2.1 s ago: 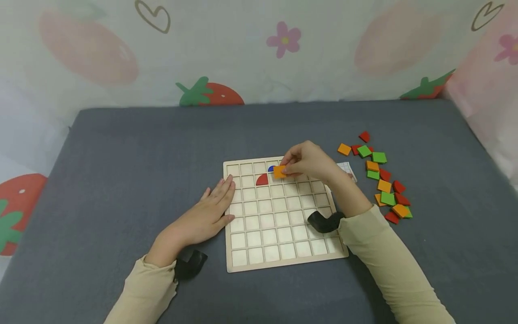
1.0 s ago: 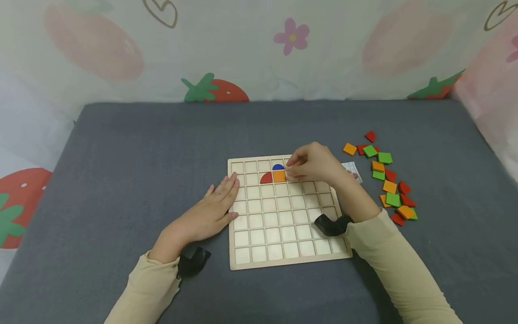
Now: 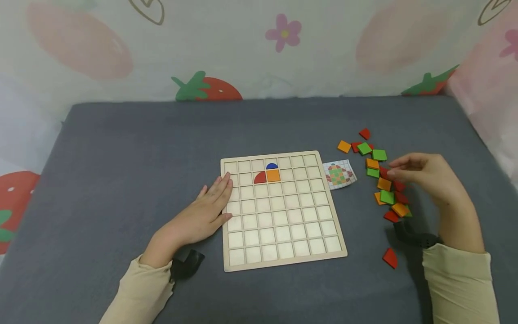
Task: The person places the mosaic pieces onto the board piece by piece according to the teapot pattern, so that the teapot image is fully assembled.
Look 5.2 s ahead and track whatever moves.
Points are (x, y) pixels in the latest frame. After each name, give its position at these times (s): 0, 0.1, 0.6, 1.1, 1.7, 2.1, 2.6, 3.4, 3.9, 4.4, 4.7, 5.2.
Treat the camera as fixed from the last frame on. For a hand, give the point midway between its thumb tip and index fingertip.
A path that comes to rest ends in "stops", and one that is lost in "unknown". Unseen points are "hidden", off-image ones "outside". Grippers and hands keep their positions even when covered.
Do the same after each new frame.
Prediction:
red quarter-circle tile: (399, 185) (399, 185) (398, 185) (395, 184) (393, 186) (398, 183) (386, 174) (335, 165) (301, 171) (289, 174) stops
right hand: (375, 170) (379, 172) (385, 177) (378, 180) (378, 184) (381, 183) (373, 172) (327, 163) (297, 168) (285, 169) stops

